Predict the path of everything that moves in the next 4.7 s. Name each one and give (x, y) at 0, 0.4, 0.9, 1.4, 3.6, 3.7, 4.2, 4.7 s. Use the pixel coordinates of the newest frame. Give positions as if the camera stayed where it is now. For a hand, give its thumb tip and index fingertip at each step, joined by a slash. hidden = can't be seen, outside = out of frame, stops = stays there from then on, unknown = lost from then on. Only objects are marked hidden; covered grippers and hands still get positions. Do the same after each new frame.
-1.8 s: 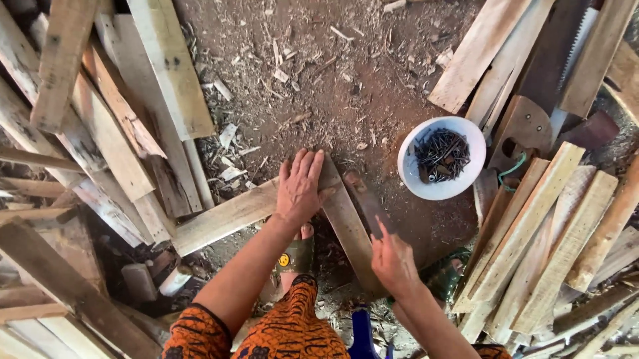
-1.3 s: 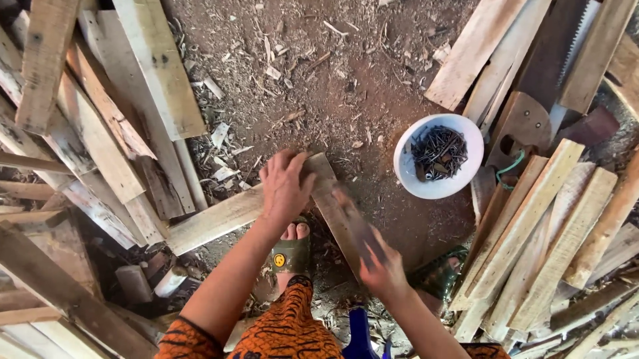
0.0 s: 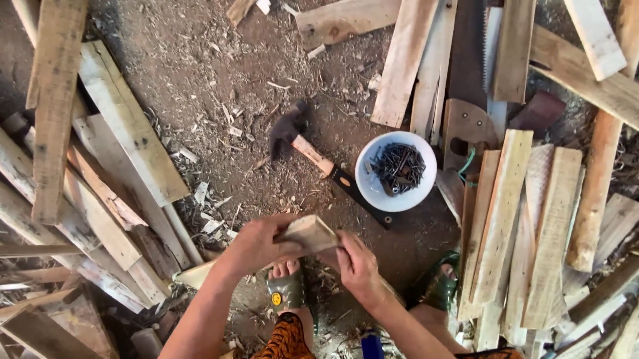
L-shaped frame of nailed planks: (285, 241) (276, 243) (274, 236) (278, 225) (246, 225) stops
pale plank with a bright edge and nail holes: (552, 237) (552, 237) (552, 237) (552, 237) (538, 235) (477, 277) outside (275, 272)
left hand: (300, 252)/(302, 225) (289, 254)/(292, 223) (301, 225)/(304, 204) (306, 211)/(305, 187) outside outside outside (243, 305)/(247, 285)
right hand: (336, 249)/(334, 233) (326, 246)/(321, 231) (318, 223)/(314, 208) (347, 213)/(339, 196) outside/(610, 341) outside outside (351, 238)/(349, 219)

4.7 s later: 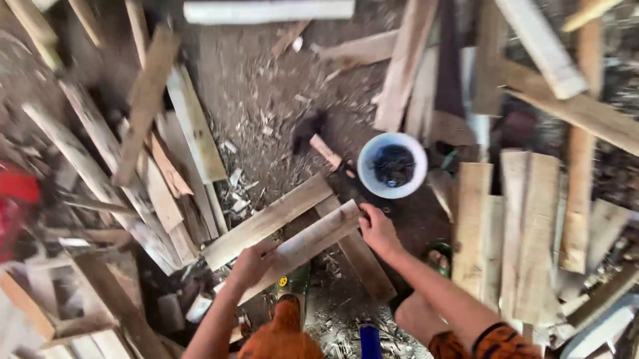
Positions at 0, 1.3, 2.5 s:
pale plank with a bright edge and nail holes: (298, 249) (274, 228) (274, 225)
left hand: (275, 257)/(278, 246) (207, 254)/(194, 252) (204, 255)/(199, 250)
right hand: (361, 220)/(361, 205) (337, 208)/(338, 195) (341, 207)/(340, 195)

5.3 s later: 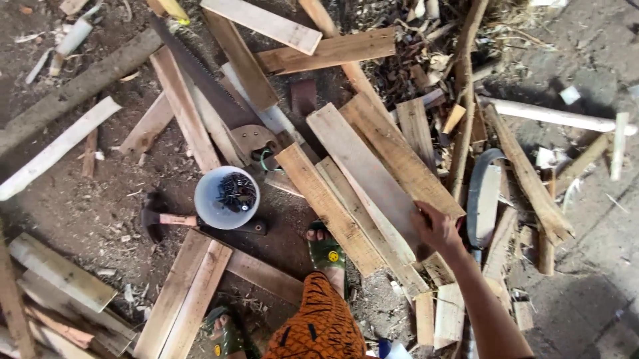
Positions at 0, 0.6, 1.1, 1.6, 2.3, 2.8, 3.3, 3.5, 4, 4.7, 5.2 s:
pale plank with a bright edge and nail holes: (198, 299) (198, 299) (198, 299) (228, 305) (421, 162) (433, 149) stops
smooth whitish plank: (367, 179) (98, 226) (219, 344) (208, 346) (158, 327) (194, 315) (188, 313) (181, 313) (190, 310) (190, 314) (185, 315)
right hand: (413, 217)/(413, 202) (264, 263)/(241, 252) (263, 263)/(262, 243) (236, 267)/(236, 257) (338, 288)/(336, 285) (257, 258)/(252, 245) (259, 260)/(248, 248) (256, 259)/(245, 249) (256, 259)/(245, 245) (256, 256)/(247, 241) (261, 258)/(251, 242)

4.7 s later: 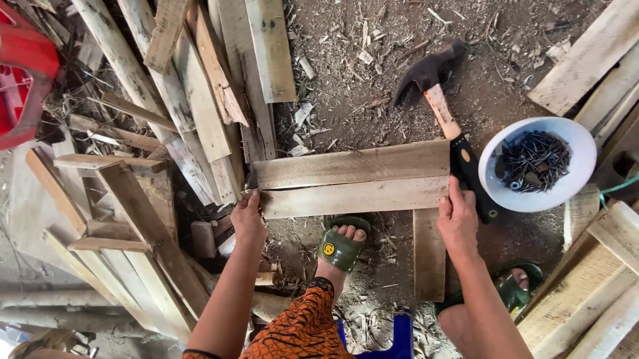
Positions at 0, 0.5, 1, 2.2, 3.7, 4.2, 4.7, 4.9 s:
smooth whitish plank: (354, 197) (352, 197) (385, 197) outside outside stops
brown-grained plank with nail holes: (569, 294) (569, 294) (569, 294) (569, 294) outside outside outside outside
left hand: (257, 192)/(256, 189) (263, 195)/(258, 190) (290, 170)/(292, 176) outside/(614, 236) (584, 288)/(581, 275) (553, 269)/(531, 244) (578, 280)/(562, 260) (597, 290)/(574, 264)
right hand: (445, 199)/(452, 176) (442, 202)/(450, 178) (638, 308)/(624, 280) outside outside (631, 321)/(636, 300) outside outside

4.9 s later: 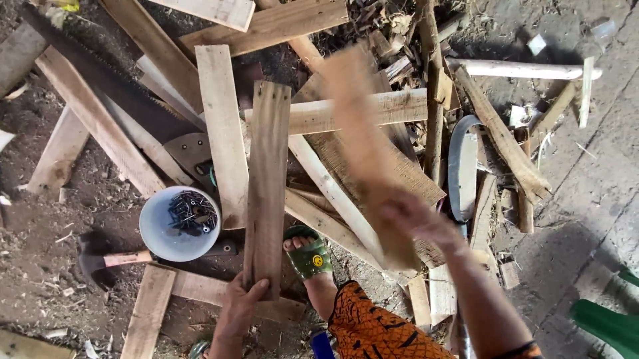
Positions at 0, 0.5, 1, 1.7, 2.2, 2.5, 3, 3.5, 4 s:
pale plank with a bright edge and nail holes: (334, 114) (334, 114) (334, 114) (334, 114) (360, 134) (289, 131) (314, 130) stops
smooth whitish plank: (224, 137) (224, 137) (224, 137) (224, 137) (224, 137) (224, 137) (224, 137) (9, 82) outside
brown-grained plank with nail holes: (267, 189) (265, 201) (252, 206) (207, 290) (275, 295) (176, 342) stops
tan plank with saw marks: (367, 155) (278, 213) stops
wide pale rough-sawn board: (381, 196) (381, 196) (404, 201) (384, 228) stops
left hand: (266, 283)/(263, 272) (294, 269)/(291, 268) (294, 273)/(292, 272) outside/(175, 356) outside (190, 338)/(192, 302) outside/(171, 344) outside outside
right hand: (392, 212)/(384, 200) (348, 230)/(348, 212) (443, 241)/(447, 242) (358, 171)/(356, 127) (419, 197)/(422, 162) (332, 164)/(328, 127) (233, 117)/(250, 96) (211, 137)/(215, 142) (132, 169)/(133, 134)

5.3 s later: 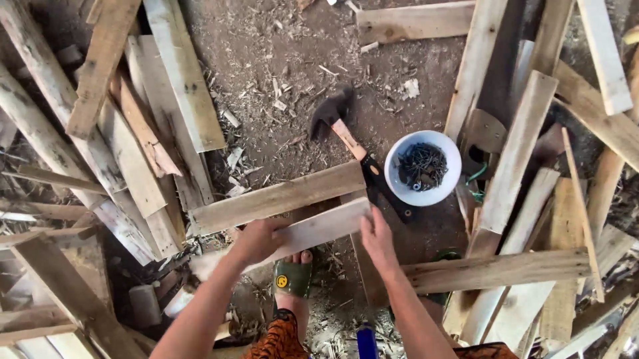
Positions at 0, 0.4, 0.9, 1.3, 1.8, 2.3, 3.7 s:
smooth whitish plank: (295, 235) (306, 225) (301, 219) (299, 220) (300, 220) (300, 222) (619, 218)
left hand: (281, 239)/(289, 222) (207, 256)/(200, 248) (221, 238)/(209, 227) (224, 236)/(214, 223) (224, 236)/(213, 225) (223, 239)/(213, 227) (323, 262)/(324, 249)
right hand: (363, 218)/(371, 208) (379, 212)/(381, 196) (382, 211)/(387, 193) (385, 211)/(391, 192) (385, 211)/(389, 190) (384, 210)/(387, 190) (637, 317)/outside

